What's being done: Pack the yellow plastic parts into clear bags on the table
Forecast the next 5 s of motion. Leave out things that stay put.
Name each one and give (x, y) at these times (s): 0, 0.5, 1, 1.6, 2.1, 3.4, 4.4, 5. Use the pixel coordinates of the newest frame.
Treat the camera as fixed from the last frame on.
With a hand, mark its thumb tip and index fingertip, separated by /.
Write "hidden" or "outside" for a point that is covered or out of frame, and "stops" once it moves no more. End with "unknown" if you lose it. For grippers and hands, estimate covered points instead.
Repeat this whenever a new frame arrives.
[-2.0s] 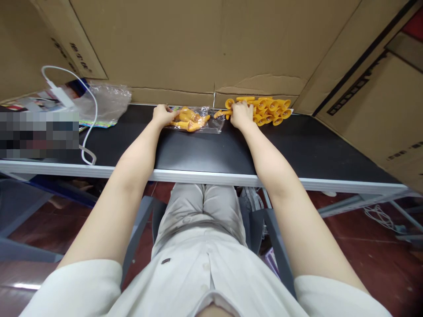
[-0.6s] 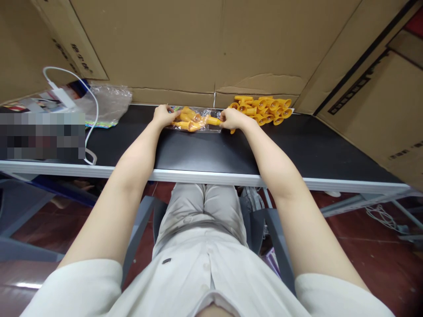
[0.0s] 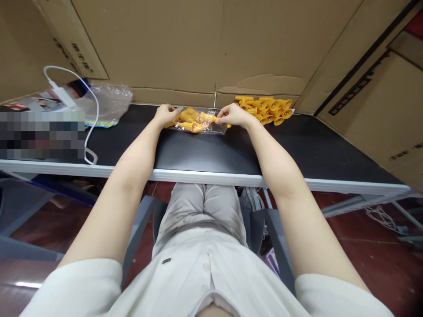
clear plastic bag with colorful header: (195, 121) (195, 121) (196, 120) (193, 122) (194, 123) (193, 126) (198, 130) (199, 133)
right hand: (214, 127)/(217, 122) (210, 127)/(214, 122) (209, 124)/(215, 119) (205, 127)/(206, 121) (205, 126)/(203, 117) unknown

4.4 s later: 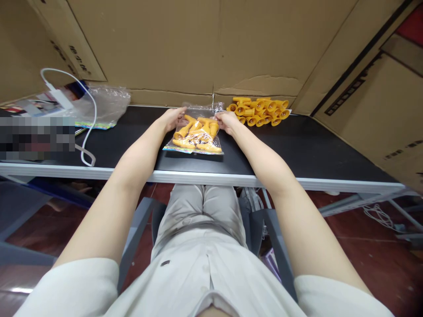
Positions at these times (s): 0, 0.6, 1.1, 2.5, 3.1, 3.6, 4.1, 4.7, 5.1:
clear plastic bag with colorful header: (197, 131) (198, 134) (198, 134) (196, 135) (200, 123) (312, 85) (309, 103) (306, 120) (300, 121)
left hand: (188, 113)/(186, 113) (189, 121)/(184, 117) (181, 125)/(185, 118) (189, 113)/(192, 103) (190, 103)/(187, 91) (171, 114)/(172, 104) (174, 120)/(177, 110) (176, 121)/(179, 111) (176, 122)/(180, 112)
right hand: (216, 117)/(215, 114) (215, 122)/(213, 117) (220, 123)/(216, 121) (208, 124)/(214, 123) (210, 111)/(210, 111) (316, 98)/(315, 99) unknown

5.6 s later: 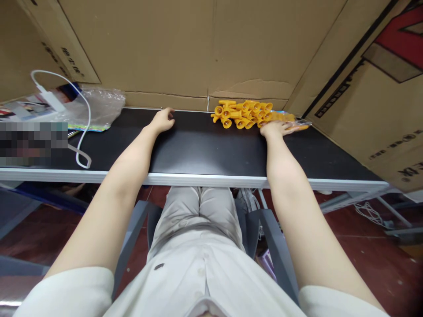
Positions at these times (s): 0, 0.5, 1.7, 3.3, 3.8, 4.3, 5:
clear plastic bag with colorful header: hidden hidden hidden (105, 96) (172, 66) (189, 116) (181, 119)
left hand: (171, 123)/(174, 113) (172, 122)/(174, 112) (161, 119)/(160, 110) (120, 105)/(117, 99) (171, 96)/(181, 86) (176, 128)/(184, 119) (178, 123)/(169, 113)
right hand: (265, 125)/(279, 121) (262, 123)/(276, 117) (260, 118)/(266, 110) (253, 115)/(258, 108) (256, 118)/(258, 111) (254, 118)/(258, 111) (243, 105)/(241, 95)

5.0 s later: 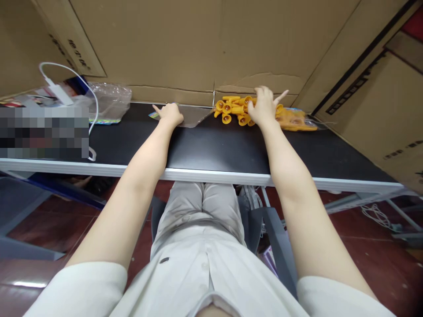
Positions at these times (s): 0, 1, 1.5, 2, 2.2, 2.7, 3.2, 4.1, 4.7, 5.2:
clear plastic bag with colorful header: (186, 114) (185, 114) (183, 113) (184, 114) (184, 113) (173, 112) (168, 113) (183, 116) stops
yellow plastic part: hidden hidden (231, 109) (233, 108) (232, 103) (211, 108) (210, 120) (199, 122) (189, 118) (191, 116)
left hand: (184, 118)/(175, 108) (185, 116)/(177, 111) (186, 120)/(175, 113) (184, 120)/(175, 113) (184, 117)/(175, 111) (199, 120)/(191, 117) (193, 123)/(185, 114) (181, 107)/(176, 102) (162, 106)/(161, 108) (171, 110)/(164, 111)
right hand: (251, 100)/(249, 90) (222, 119)/(222, 105) (228, 116)/(226, 109) (227, 110)/(232, 105) (229, 103)/(234, 105) (217, 113)/(216, 103) (216, 127)/(216, 117) (207, 128)/(205, 120) (196, 123)/(198, 119) (202, 127)/(203, 121)

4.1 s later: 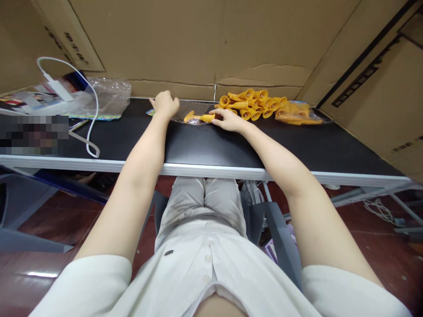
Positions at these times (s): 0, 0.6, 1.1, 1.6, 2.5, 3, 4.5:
yellow plastic part: (200, 117) (190, 113) (192, 111) (189, 113) (182, 113) (183, 114) (177, 113)
yellow plastic part: hidden hidden hidden hidden (223, 105) (223, 105) (215, 109)
left hand: (181, 101)/(176, 96) (162, 101)/(161, 103) (172, 105)/(164, 107) (177, 105)/(176, 109) unknown
right hand: (208, 123)/(207, 114) (197, 118)/(199, 114) (203, 122)/(204, 116) (192, 121)/(200, 118) (187, 118)/(187, 113) (196, 118)/(191, 116) (228, 109)/(224, 108)

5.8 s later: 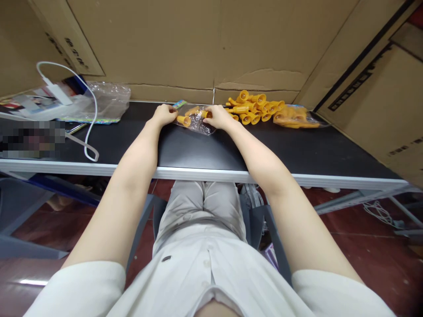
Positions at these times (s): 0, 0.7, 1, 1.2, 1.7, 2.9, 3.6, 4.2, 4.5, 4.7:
yellow plastic part: (198, 113) (193, 111) (191, 110) (191, 110) (189, 110) stops
right hand: (205, 122)/(202, 118) (200, 116)/(199, 116) (198, 116)/(199, 116) (199, 121)/(197, 117) (199, 123)/(193, 117) (197, 126)/(187, 124) (196, 129)/(183, 122) stops

